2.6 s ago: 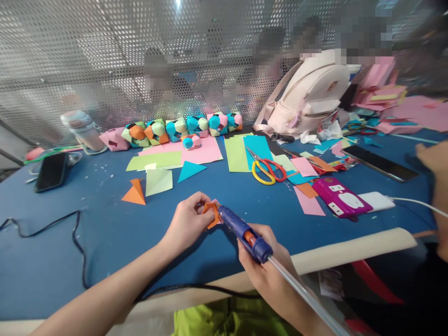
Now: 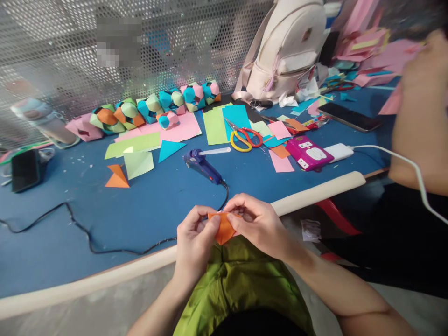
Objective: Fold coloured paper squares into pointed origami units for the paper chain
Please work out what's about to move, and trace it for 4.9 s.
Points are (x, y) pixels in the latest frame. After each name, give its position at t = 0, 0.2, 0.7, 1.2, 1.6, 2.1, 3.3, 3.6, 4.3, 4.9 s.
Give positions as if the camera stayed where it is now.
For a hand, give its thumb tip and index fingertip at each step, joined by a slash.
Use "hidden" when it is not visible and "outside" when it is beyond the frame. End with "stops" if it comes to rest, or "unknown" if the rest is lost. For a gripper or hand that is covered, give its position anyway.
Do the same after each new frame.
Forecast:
orange and pink origami unit: (223, 227) (223, 229) (225, 236) (225, 236) (226, 234) (229, 214) (233, 204) (234, 204) (232, 211) (229, 214)
left hand: (217, 215)/(216, 220) (217, 217)/(217, 221) (218, 222)/(219, 227) (220, 221)/(218, 226) (219, 221)/(220, 225) (218, 205)/(219, 209) (230, 197)/(224, 199) (232, 197)/(225, 199) (229, 199)/(228, 202) (226, 202)/(228, 205)
right hand: (227, 215)/(226, 217) (232, 217)/(225, 224) (225, 220)/(226, 224) (225, 221)/(227, 233) (227, 221)/(226, 227) (234, 206)/(227, 203) (239, 199)/(234, 199) (244, 195)/(240, 203) (239, 197)/(237, 206) (235, 197)/(232, 204)

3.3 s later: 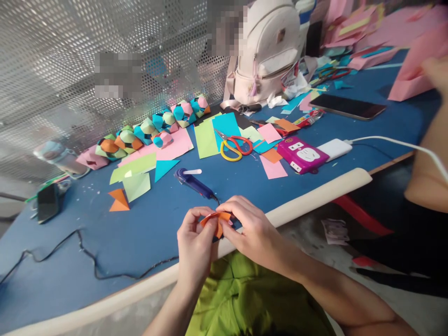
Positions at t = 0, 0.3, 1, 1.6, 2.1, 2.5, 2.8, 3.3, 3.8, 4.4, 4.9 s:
dark blue hot glue gun: (193, 182) (193, 182) (193, 182) (193, 182) (188, 179) (209, 189) (221, 234) (220, 241) (218, 240) (218, 241) (210, 194)
orange and pink origami unit: (218, 223) (219, 223) (217, 231) (213, 235) (193, 229) (186, 228) (186, 227) (186, 229) (186, 229) (186, 229) (184, 236)
left hand: (216, 215)/(211, 217) (217, 215)/(213, 216) (214, 218)/(215, 219) (211, 221)/(215, 223) (183, 222)/(188, 218) (176, 220)/(179, 218) (179, 220)/(180, 220) (183, 220)/(184, 221) (184, 220)/(185, 221) (181, 221)/(182, 220) (175, 227)/(176, 228)
right hand: (224, 218)/(218, 218) (228, 213)/(223, 222) (221, 216)/(220, 225) (217, 217)/(214, 224) (188, 191)/(189, 182) (210, 202)/(207, 199) (220, 243)/(218, 242) (227, 246)/(220, 249) (226, 247)/(221, 250) (226, 249)/(220, 250) (209, 203)/(212, 204)

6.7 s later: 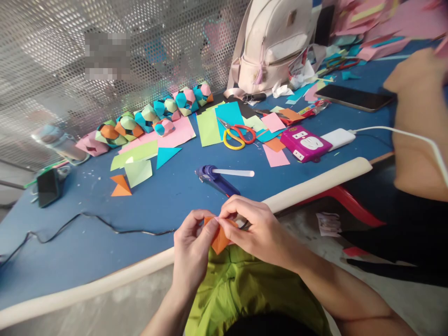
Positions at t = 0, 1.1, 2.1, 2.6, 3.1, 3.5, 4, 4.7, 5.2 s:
dark blue hot glue gun: (217, 181) (217, 181) (217, 181) (217, 181) (211, 176) (228, 187) (224, 217) (225, 221) (221, 224)
orange and pink origami unit: (219, 235) (215, 233) (208, 223) (205, 220) (200, 216) (196, 213) stops
left hand: (214, 218)/(214, 223) (207, 221)/(208, 228) (207, 216)/(205, 214) (204, 212)/(200, 213) (198, 208)/(194, 208) stops
right hand: (223, 220)/(224, 227) (216, 222)/(212, 230) (217, 214)/(213, 224) (222, 208)/(218, 214) (210, 185)/(208, 179) (223, 198)/(225, 197) (226, 224)/(226, 223) (228, 224)/(228, 230) (228, 225)/(228, 230)

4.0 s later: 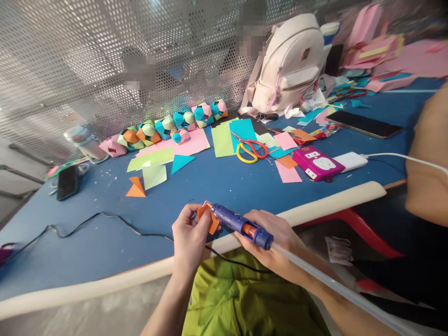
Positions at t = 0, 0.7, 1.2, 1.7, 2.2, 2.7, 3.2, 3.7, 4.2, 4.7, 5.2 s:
dark blue hot glue gun: (242, 225) (241, 229) (237, 231) (241, 231) (244, 230) (242, 229) (248, 225) (228, 181) (234, 187) stops
orange and pink origami unit: (209, 218) (208, 219) (208, 220) (210, 219) (210, 218) (210, 218) (209, 218) (205, 222) (220, 232) (229, 237) (227, 238)
left hand: (211, 208)/(208, 211) (210, 210)/(206, 214) (211, 211)/(207, 214) (213, 211)/(208, 214) (211, 210)/(208, 213) (211, 210)/(207, 215) (207, 211)/(204, 214) (204, 212)/(199, 213) (216, 223)/(212, 224) (221, 226)/(221, 226) (218, 224)/(220, 230)
right hand: (242, 233)/(241, 231) (244, 233)/(243, 239) (243, 234)/(243, 239) (246, 232)/(245, 238) (248, 231)/(246, 236) (248, 231)/(246, 236) (245, 230)/(247, 236) (227, 184)/(228, 185) (253, 213)/(250, 214) (234, 222)/(234, 229) (232, 226)/(229, 228)

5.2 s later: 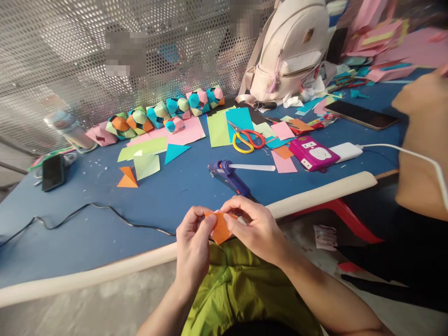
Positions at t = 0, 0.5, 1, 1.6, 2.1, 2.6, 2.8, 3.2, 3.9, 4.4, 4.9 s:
orange and pink origami unit: (220, 227) (218, 232) (217, 231) (225, 236) (228, 240) (227, 230) (227, 225) (220, 220) (220, 220) (217, 215) (214, 216)
left hand: (211, 214)/(213, 219) (211, 217)/(211, 224) (212, 217)/(211, 224) (216, 220)/(217, 228) (213, 226)/(219, 229) (214, 218)/(220, 223) (214, 218)/(218, 221) (211, 216)/(211, 223) (216, 216)/(211, 224) (206, 213)/(201, 222) (206, 216)/(202, 224)
right hand: (226, 216)/(223, 217) (230, 220)/(217, 227) (229, 224)/(218, 234) (225, 221)/(226, 230) (226, 223)/(224, 233) (228, 217)/(222, 221) (231, 213)/(225, 219) (227, 217)/(222, 211) (230, 213)/(224, 221) (224, 220)/(221, 212) (228, 215)/(235, 232)

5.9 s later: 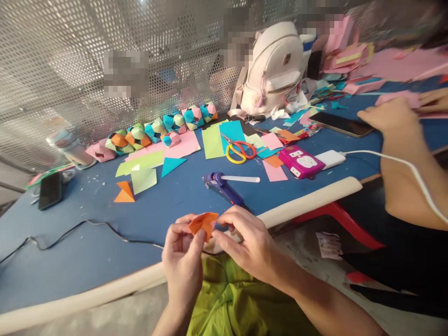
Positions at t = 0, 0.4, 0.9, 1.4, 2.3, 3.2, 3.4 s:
orange and pink origami unit: (204, 224) (159, 177) (153, 151) (172, 141) (176, 138) stops
turquoise folded paper triangle: (171, 164) (171, 164) (171, 164) (171, 164) (171, 164) (154, 170) (171, 221)
left hand: (199, 228)/(191, 231) (159, 176)/(151, 180) (151, 151)/(146, 148) (175, 142)/(168, 141) (167, 158)/(163, 155) (147, 178)/(147, 176) (157, 235)/(162, 230)
right hand: (220, 230)/(222, 233) (253, 166)/(255, 174) (218, 166)/(218, 171) (219, 169)/(220, 173) (243, 151)/(238, 152) (243, 183)/(249, 186) (227, 193)/(241, 194)

